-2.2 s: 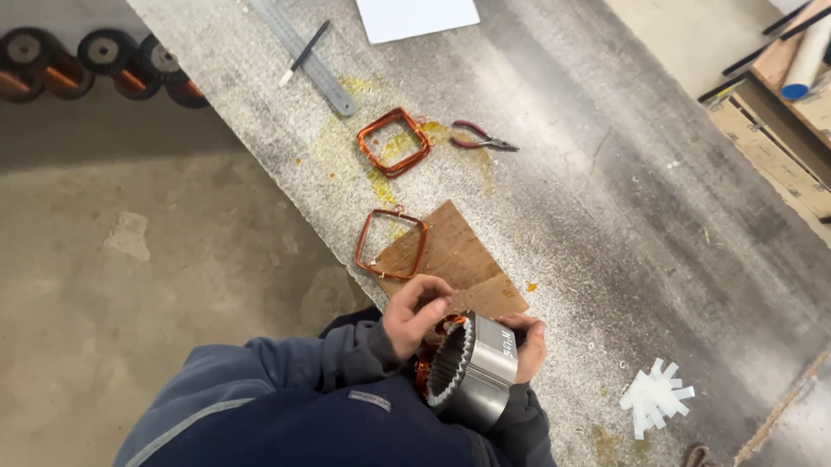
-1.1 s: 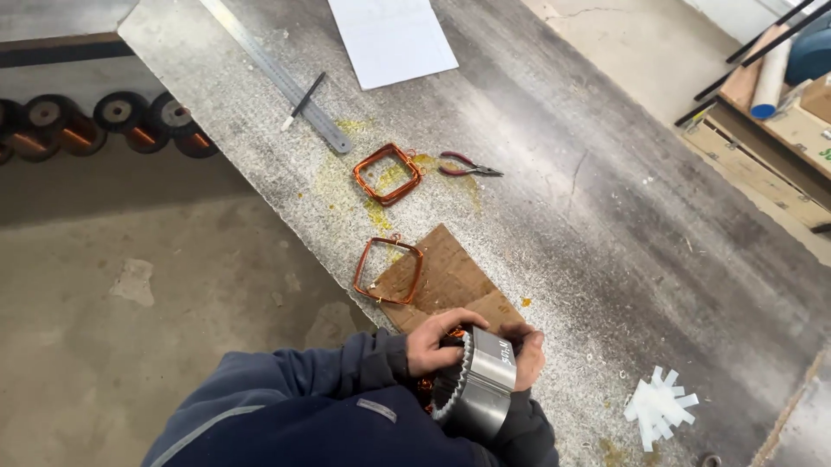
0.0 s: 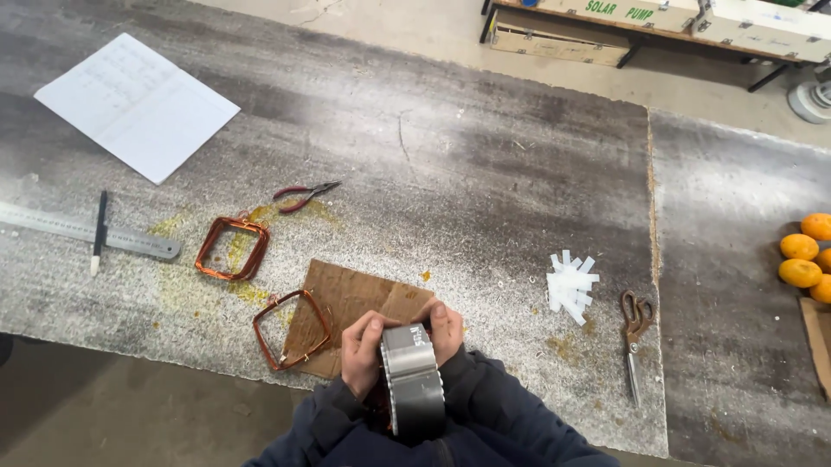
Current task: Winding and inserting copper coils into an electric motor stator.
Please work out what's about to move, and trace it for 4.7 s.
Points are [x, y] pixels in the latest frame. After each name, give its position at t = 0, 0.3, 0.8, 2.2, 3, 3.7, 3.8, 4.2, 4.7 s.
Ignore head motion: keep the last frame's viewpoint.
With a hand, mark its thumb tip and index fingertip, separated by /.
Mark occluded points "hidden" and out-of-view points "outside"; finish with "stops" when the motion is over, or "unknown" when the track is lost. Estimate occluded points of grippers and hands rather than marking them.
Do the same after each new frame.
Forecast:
steel motor stator with copper windings: [412, 380] [415, 380] [412, 386] [415, 404] [417, 404] [418, 412] [420, 406] [422, 409] [427, 411]
left hand: [379, 320]/[398, 327] [381, 321]/[398, 330] [382, 324]/[400, 333] [394, 330]/[408, 352] [388, 327]/[407, 353] [395, 337]/[404, 362] [394, 336]/[406, 361] [397, 336]/[408, 362] [407, 334]/[412, 360]
right hand: [440, 306]/[417, 324] [444, 305]/[423, 328] [450, 311]/[423, 330] [450, 304]/[430, 347] [466, 311]/[430, 348] [445, 310]/[426, 352] [450, 303]/[423, 349] [433, 312]/[420, 353] [432, 312]/[422, 354]

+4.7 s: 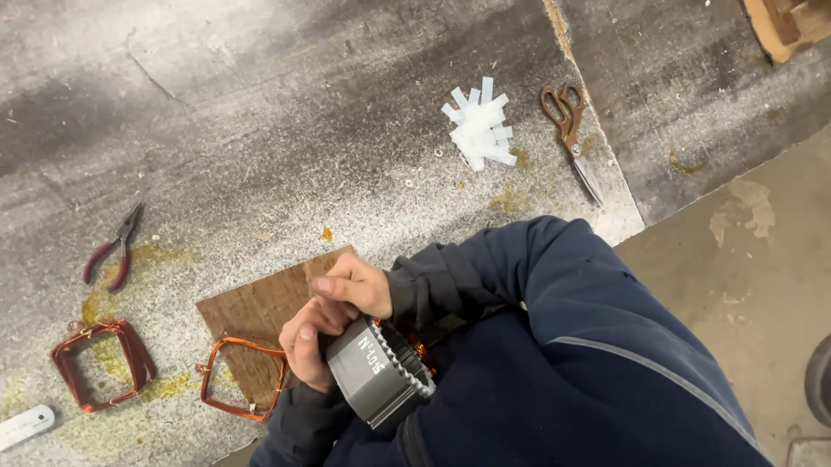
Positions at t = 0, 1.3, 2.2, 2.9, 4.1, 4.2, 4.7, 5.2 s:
steel motor stator with copper windings: [379, 372] [378, 354] [374, 363] [366, 366] [371, 368] [373, 366] [373, 364] [376, 356]
left hand: [307, 326]/[336, 331] [280, 318]/[330, 312] [280, 350]/[320, 324] [311, 357]/[305, 348] [297, 346]/[309, 331] [308, 348]/[301, 336] [347, 339]/[314, 333] [336, 342]/[317, 327]
right hand: [318, 278]/[342, 317] [342, 256]/[337, 286] [330, 277]/[332, 286] [370, 309]/[353, 299] [378, 327]/[359, 303] [377, 325]/[360, 302] [376, 311]/[360, 298] [384, 305]/[368, 290]

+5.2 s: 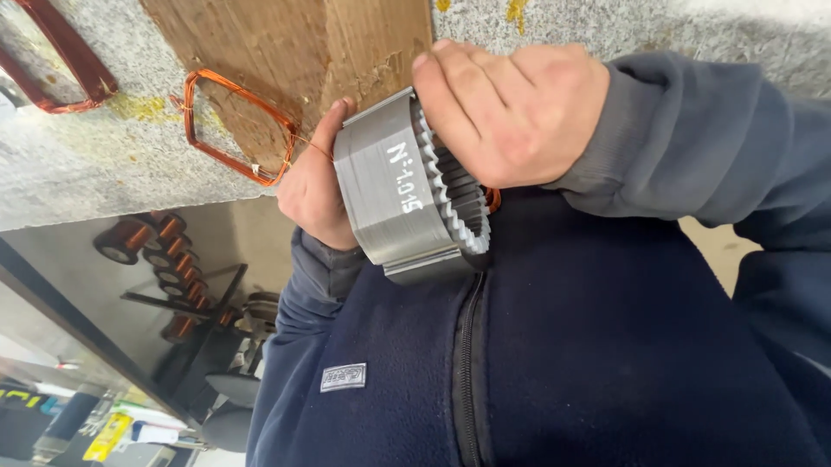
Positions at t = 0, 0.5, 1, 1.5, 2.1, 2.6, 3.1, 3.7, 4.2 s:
steel motor stator with copper windings: [413, 184] [414, 189] [399, 187] [398, 189] [424, 211] [427, 223] [414, 254] [461, 168] [316, 240]
left hand: [365, 135]/[334, 99] [379, 137]/[344, 99] [363, 145]/[336, 105] [361, 148]/[341, 107] [349, 157]/[364, 102] [355, 153]/[356, 92] [343, 159]/[343, 109] [432, 275]/[425, 249] [428, 228]/[402, 157]
right hand: [453, 98]/[430, 51] [444, 132]/[415, 57] [438, 117]/[404, 61] [425, 117]/[410, 92] [459, 119]/[416, 90] [463, 106]/[428, 68] [457, 130]/[404, 87] [638, 65]/[614, 38] [522, 134]/[500, 39]

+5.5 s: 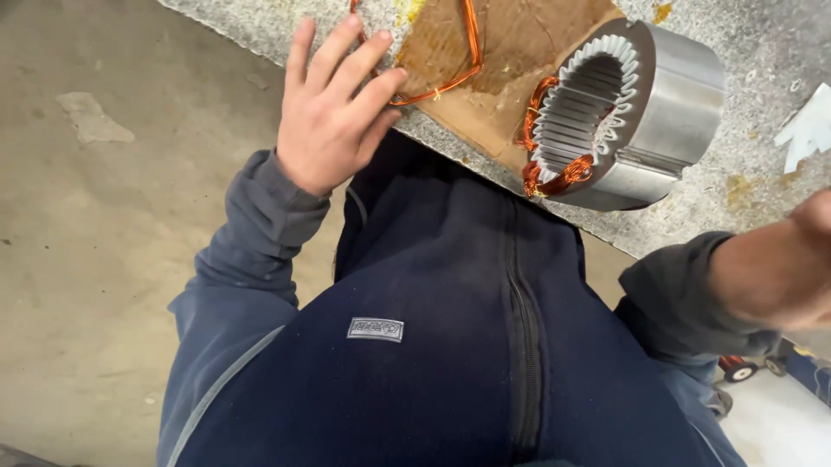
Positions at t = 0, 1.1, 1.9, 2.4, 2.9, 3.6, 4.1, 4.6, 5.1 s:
thin square copper wire coil: [418, 39] [355, 58] [456, 136] [468, 140] [490, 135] [493, 146] [466, 167] [480, 170] [487, 165]
left hand: [383, 116]/[388, 79] [382, 75]/[386, 21] [446, 142]/[458, 124] [464, 142]/[457, 155] [490, 120]/[492, 104] [485, 153]/[504, 126] [471, 187]/[497, 157] [494, 172]/[496, 138] [496, 171]/[500, 123]
right hand: [821, 270]/[800, 257] [444, 239]/[433, 193] [488, 133]/[482, 122] [488, 135]/[487, 107] [508, 119]/[516, 85] [495, 157]/[503, 98] [496, 177]/[497, 114] [495, 200]/[503, 134] [508, 175]/[514, 110]

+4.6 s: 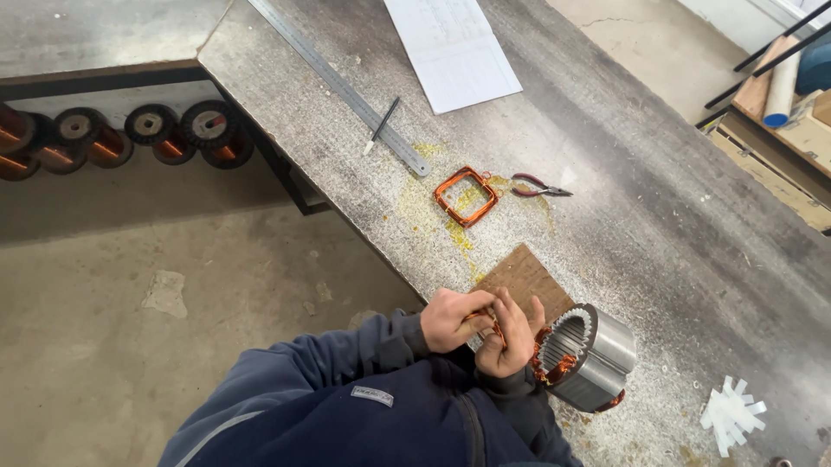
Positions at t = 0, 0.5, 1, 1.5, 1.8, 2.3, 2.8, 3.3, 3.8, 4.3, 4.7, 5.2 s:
thin square copper wire coil: [484, 323] [489, 320] [492, 327] [484, 322] [485, 323] [482, 306] [474, 281] [476, 292] [463, 294] [468, 297] stops
left hand: [494, 321]/[494, 306] [496, 318]/[499, 291] [495, 323]/[509, 291] [493, 322]/[499, 309] [491, 316]/[495, 304] [488, 312]/[498, 288] [458, 269]/[461, 252] [455, 276]/[464, 264] [437, 277]/[448, 298] [450, 292]/[461, 306] [452, 295]/[463, 307] [446, 285]/[463, 307]
right hand: [496, 332]/[500, 299] [503, 321]/[504, 293] [503, 325]/[504, 299] [499, 326]/[490, 295] [501, 323]/[494, 298] [503, 312]/[496, 295] [470, 334]/[513, 302] [489, 335]/[486, 312] [481, 322]/[481, 304] [471, 320]/[467, 293] [476, 329]/[486, 299] [495, 331]/[480, 299]

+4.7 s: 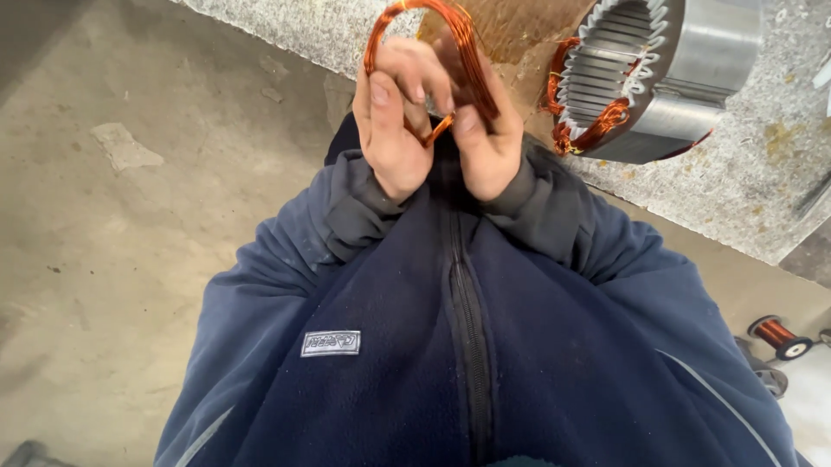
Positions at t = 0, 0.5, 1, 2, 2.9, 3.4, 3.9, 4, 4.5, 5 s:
thin square copper wire coil: [427, 69] [429, 64] [426, 54] [456, 65] [424, 130] [424, 148] [437, 159] [434, 163] [429, 204] [418, 257]
left hand: [369, 82]/[409, 91] [361, 59]/[412, 89] [368, 62]/[412, 89] [396, 24]/[419, 67] [416, 171]/[390, 65] [399, 163]/[400, 80] [411, 176]/[426, 102] [418, 181]/[429, 102] [403, 215]/[425, 161] [376, 295]/[422, 258]
right hand: [458, 109]/[467, 44] [484, 110]/[453, 49] [432, 110]/[449, 43] [449, 147]/[460, 71] [460, 157]/[489, 74] [443, 195]/[481, 88] [464, 204]/[456, 113] [463, 205]/[455, 107] [463, 222]/[457, 150] [458, 271]/[453, 239]

